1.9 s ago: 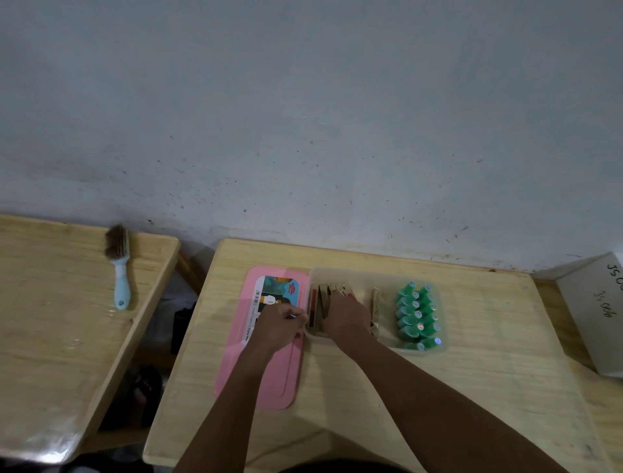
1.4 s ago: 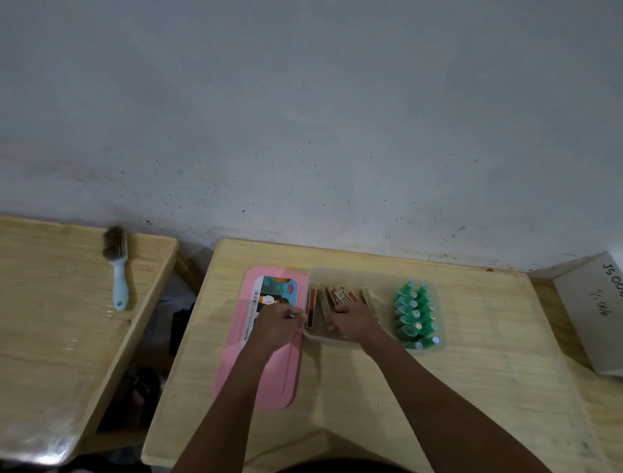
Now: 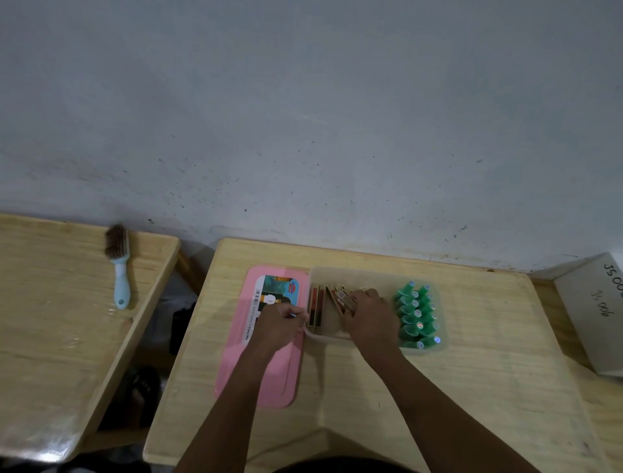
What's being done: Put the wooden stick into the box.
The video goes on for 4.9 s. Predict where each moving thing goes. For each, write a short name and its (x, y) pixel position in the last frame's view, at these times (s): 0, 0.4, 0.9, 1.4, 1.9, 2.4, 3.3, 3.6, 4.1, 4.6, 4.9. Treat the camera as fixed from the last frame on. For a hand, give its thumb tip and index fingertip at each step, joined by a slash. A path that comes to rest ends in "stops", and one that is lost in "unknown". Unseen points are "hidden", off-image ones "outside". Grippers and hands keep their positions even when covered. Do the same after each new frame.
wooden stick with red and black stripe: (369, 303) (359, 303) (348, 303) (352, 299) (341, 298) (332, 303) (326, 310) stops
wooden stick with red and black stripe: hidden hidden hidden hidden hidden hidden hidden hidden hidden (364, 299) (342, 301)
right hand: (349, 308)/(352, 297) (357, 310)/(359, 301) (347, 314)/(353, 308) (347, 299)/(354, 295) (353, 295)/(346, 303) (329, 302)/(340, 300) (344, 313)/(344, 315) (332, 316)/(333, 319) (368, 313)/(369, 303) (352, 306)/(359, 323) (348, 310)/(349, 315)

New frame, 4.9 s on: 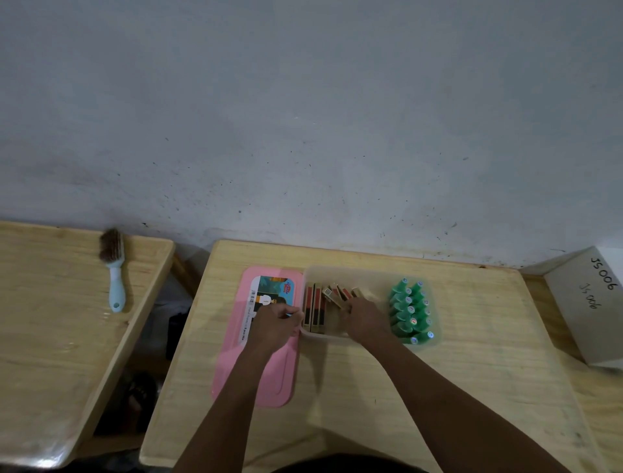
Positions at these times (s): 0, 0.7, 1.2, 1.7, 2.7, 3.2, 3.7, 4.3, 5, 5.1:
wooden stick with red and black stripe: (337, 299) (335, 295) (335, 301) (340, 301) (329, 309) stops
right hand: (343, 308)/(344, 314) (335, 302)/(329, 306) (340, 314)/(343, 310) (340, 310)/(344, 304) (333, 290)/(329, 305) (325, 297)/(328, 310) (348, 309)/(353, 305) (329, 306)/(332, 304) (347, 309)/(352, 303) (344, 299)/(347, 301)

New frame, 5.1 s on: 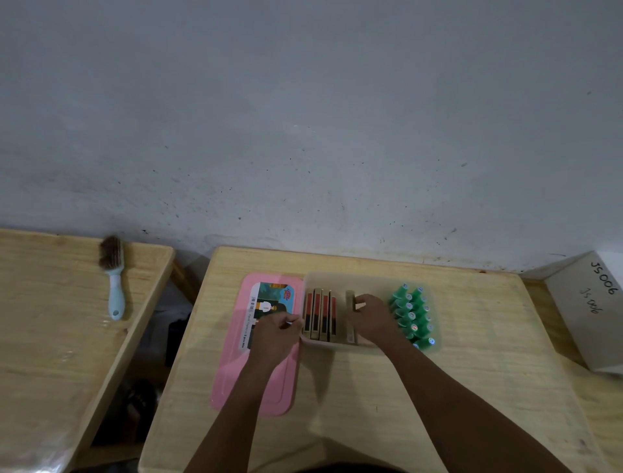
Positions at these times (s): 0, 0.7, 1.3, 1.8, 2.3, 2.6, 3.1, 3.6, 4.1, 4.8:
right hand: (344, 305)/(347, 307) (355, 310)/(338, 306) (344, 315)/(339, 325) (360, 312)/(369, 298) (335, 304)/(340, 307) (338, 305)/(341, 308) (343, 318)/(344, 312) (332, 309)/(340, 308) (339, 302)/(345, 308) (341, 308)/(340, 303)

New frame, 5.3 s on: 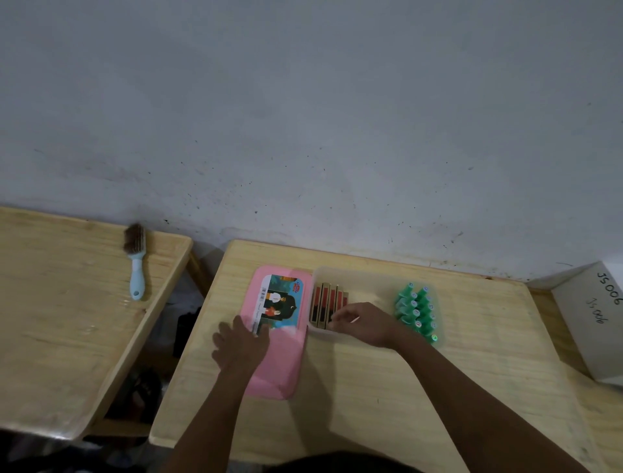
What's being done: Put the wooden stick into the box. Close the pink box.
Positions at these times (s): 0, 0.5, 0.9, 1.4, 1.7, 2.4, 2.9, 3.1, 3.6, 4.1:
pink plastic lid with picture sticker: (275, 331) (267, 323) (316, 258) (381, 300) (378, 303) (378, 307) (377, 308) (375, 308) (377, 308) (387, 289)
clear plastic box: (375, 308) (375, 308) (375, 308) (375, 308) (375, 308) (375, 308) hidden hidden hidden (406, 298)
left hand: (266, 322)/(241, 322) (252, 300)/(253, 304) (286, 253)/(286, 249) (313, 276)/(315, 290) (314, 296)/(304, 308) (319, 304)/(306, 291) (339, 289)/(331, 269) (344, 291)/(337, 268) (333, 282)/(320, 266) (330, 277)/(332, 285)
right hand: (330, 323)/(331, 322) (335, 317)/(333, 325) (354, 287)/(353, 283) (427, 276)/(435, 268) (412, 266)/(427, 259) (412, 279)/(414, 275) (408, 283)/(407, 273) (407, 285)/(408, 274) (420, 292)/(426, 283) (440, 296)/(434, 295)

